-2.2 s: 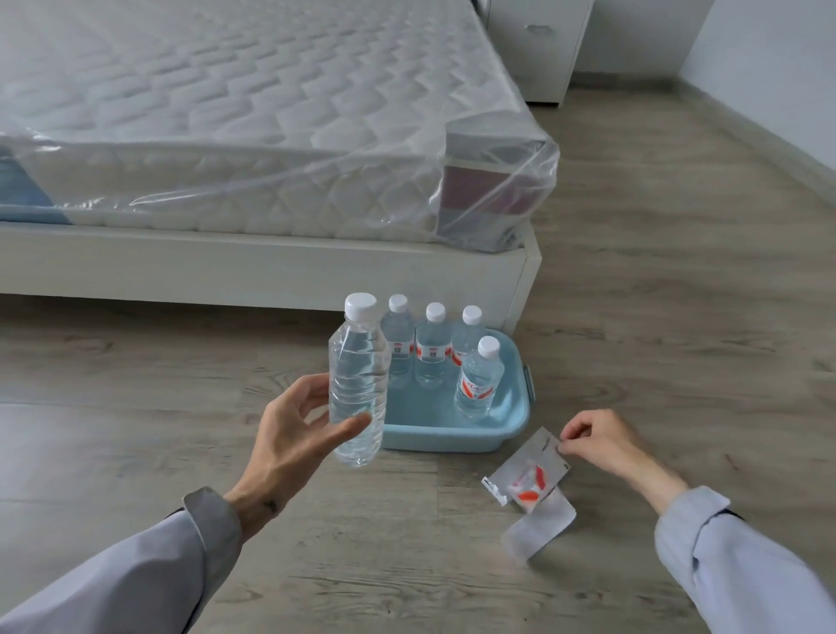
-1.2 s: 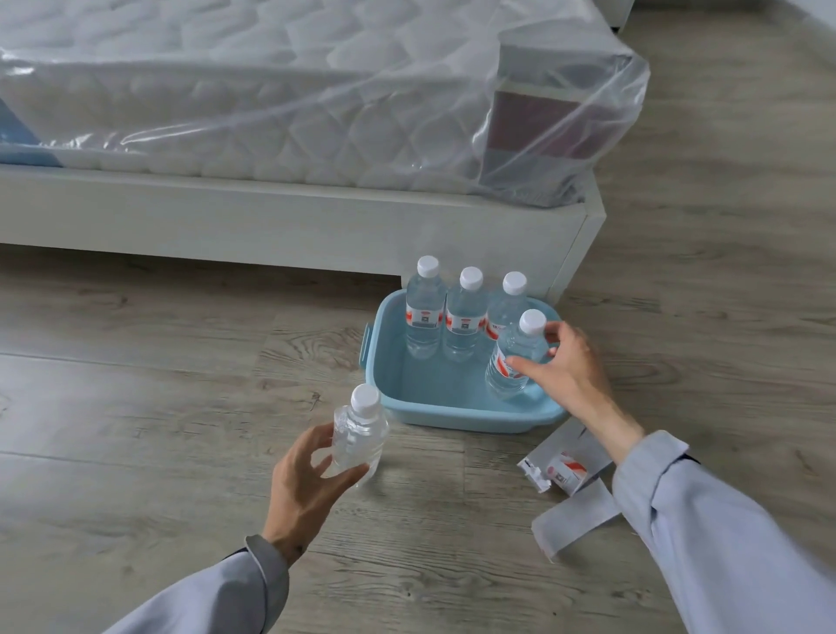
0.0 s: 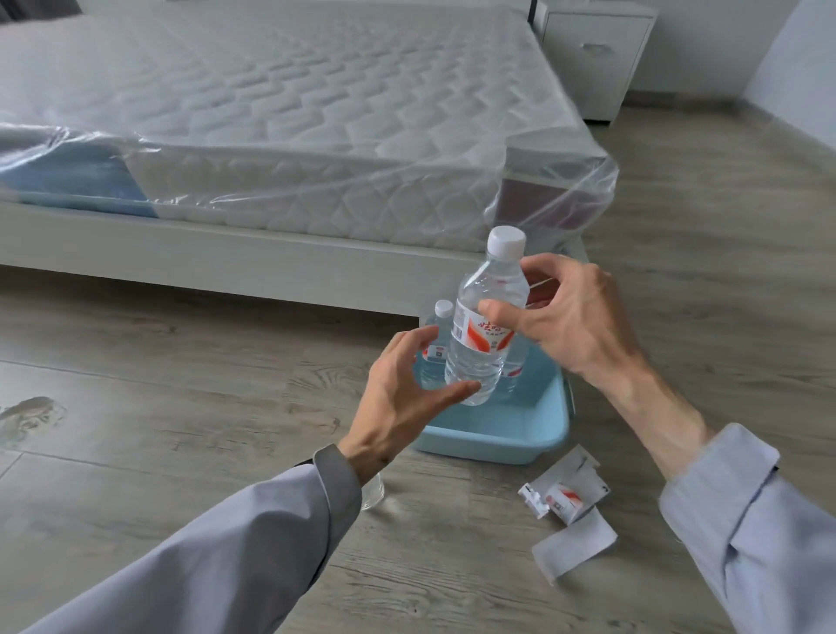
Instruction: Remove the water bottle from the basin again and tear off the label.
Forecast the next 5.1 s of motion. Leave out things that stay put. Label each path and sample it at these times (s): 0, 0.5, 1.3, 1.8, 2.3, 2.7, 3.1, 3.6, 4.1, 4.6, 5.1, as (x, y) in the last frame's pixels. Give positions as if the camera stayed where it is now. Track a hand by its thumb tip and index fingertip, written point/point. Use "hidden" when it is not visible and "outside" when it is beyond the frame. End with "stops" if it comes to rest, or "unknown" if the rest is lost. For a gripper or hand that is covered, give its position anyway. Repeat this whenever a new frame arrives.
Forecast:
clear water bottle with white cap: (486, 318) (474, 297) (481, 317) (471, 314) (467, 302) (476, 302) (479, 285) (470, 269) (469, 275) (444, 318) (460, 355)
red and white bottle label: (482, 329) (469, 301) (474, 318) (461, 313) (457, 294) (465, 304) (468, 286) (458, 276) (460, 281) (438, 314) (567, 291)
left hand: (475, 384)/(443, 329) (487, 370)/(473, 334) (484, 391)/(486, 355) (474, 378)/(490, 347) (468, 369)/(488, 335) (482, 368)/(492, 329) (486, 345)/(456, 302) (461, 333)/(453, 291) (460, 338)/(451, 294) (447, 364)/(426, 320) (459, 402)/(439, 355)
right hand: (476, 302)/(500, 279) (519, 258)/(496, 254) (512, 296)/(491, 281) (508, 292)/(491, 268) (489, 317)/(470, 270) (486, 322)/(467, 272) (477, 304)/(483, 258) (497, 286)/(498, 253) (505, 278)/(506, 254) (464, 289)/(465, 293) (618, 230)/(620, 238)

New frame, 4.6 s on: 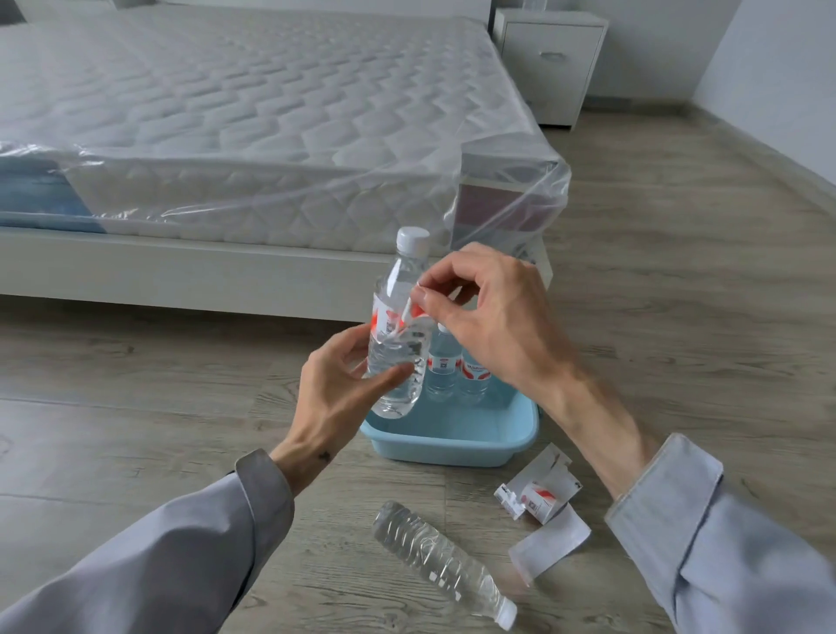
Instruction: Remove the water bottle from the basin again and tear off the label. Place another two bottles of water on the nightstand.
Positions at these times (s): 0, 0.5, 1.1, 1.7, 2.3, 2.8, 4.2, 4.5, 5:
clear water bottle with white cap: (401, 325) (419, 363) (415, 361) (436, 379) (484, 426) (523, 455) hidden hidden hidden
red and white bottle label: (401, 320) (527, 292) (590, 419) (553, 476) (553, 476) (553, 476) (553, 476) hidden hidden
left hand: (409, 371)/(387, 328) (422, 409)/(401, 363) (423, 408)/(402, 365) (439, 426)/(417, 381) (470, 487)/(446, 424) (413, 625)/(436, 567) unknown
right hand: (418, 296)/(419, 299) (568, 231)/(569, 238) (593, 401)/(592, 395) (538, 401)/(543, 385) (478, 452)/(482, 400) (514, 481)/(522, 432) unknown

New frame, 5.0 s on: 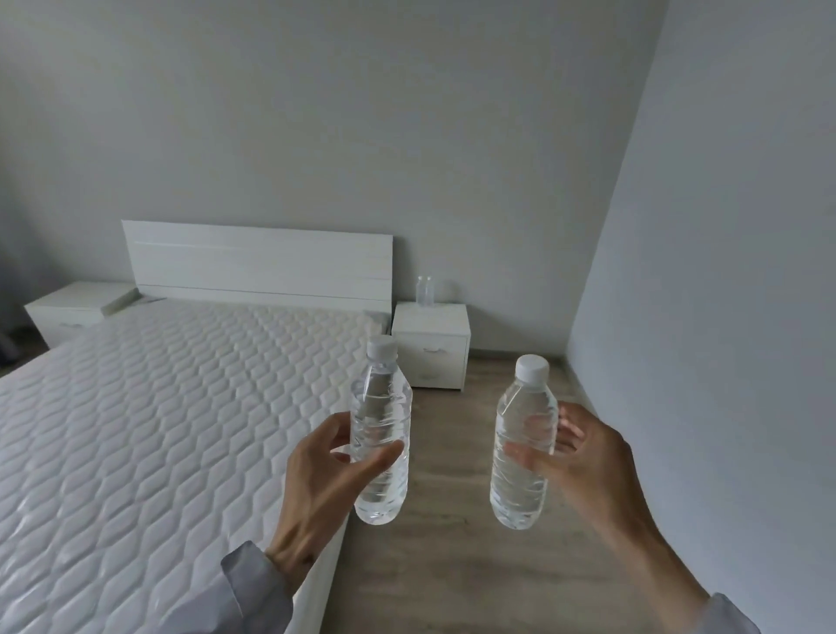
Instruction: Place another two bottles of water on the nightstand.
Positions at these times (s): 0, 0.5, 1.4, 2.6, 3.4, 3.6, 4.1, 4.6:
clear water bottle with white cap: (380, 431) (438, 246) (416, 197) (417, 276) (420, 287) stops
clear water bottle with white cap: (524, 443) (503, 272) (444, 213) (432, 283) (429, 293) stops
left hand: (396, 448)/(381, 430) (443, 274)/(431, 266) (417, 214)/(412, 209) (421, 287)/(417, 283) (421, 299)/(418, 291) stops
right hand: (503, 458)/(526, 422) (493, 278)/(505, 263) (438, 214)/(447, 208) (426, 286)/(433, 283) (426, 297)/(432, 289) stops

